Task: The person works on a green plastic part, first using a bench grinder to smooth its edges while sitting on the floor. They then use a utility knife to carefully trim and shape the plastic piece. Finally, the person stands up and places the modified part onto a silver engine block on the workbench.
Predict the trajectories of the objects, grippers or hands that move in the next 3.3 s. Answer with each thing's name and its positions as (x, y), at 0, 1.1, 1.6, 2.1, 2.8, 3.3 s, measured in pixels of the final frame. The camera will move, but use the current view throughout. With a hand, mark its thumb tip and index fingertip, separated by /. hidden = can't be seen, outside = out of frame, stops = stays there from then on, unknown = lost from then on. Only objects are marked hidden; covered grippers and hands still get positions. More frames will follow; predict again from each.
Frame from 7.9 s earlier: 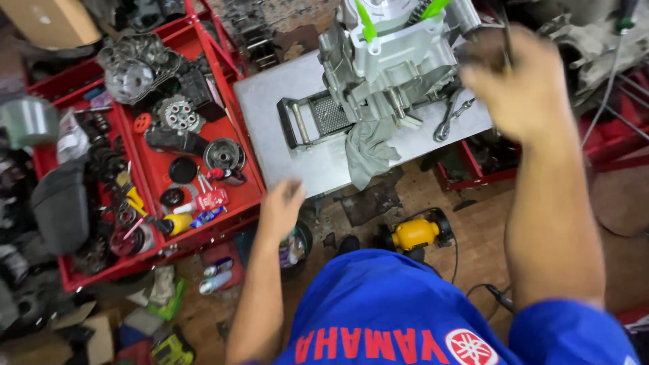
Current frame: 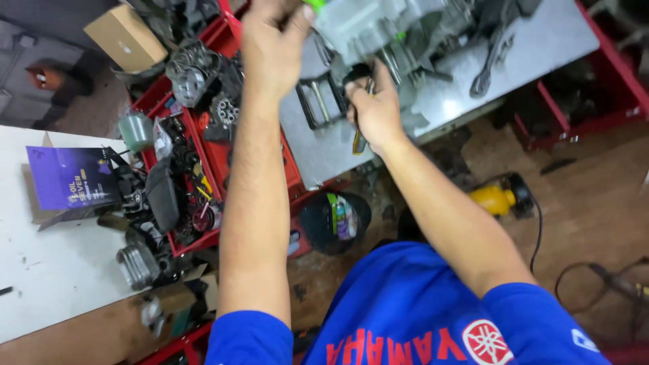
long green plastic guide: (315, 5) (308, 4) (302, 15) (297, 25) hidden hidden
yellow utility knife: (361, 127) (451, 240) (440, 251) (430, 260) stops
left hand: (308, 10)/(307, 7) (316, 32)/(309, 16) (304, 51)/(289, 32) (305, 54)/(288, 31) (306, 48)/(277, 42) (293, 78)/(255, 60)
right hand: (350, 84)/(361, 59) (441, 236)/(442, 236) unknown

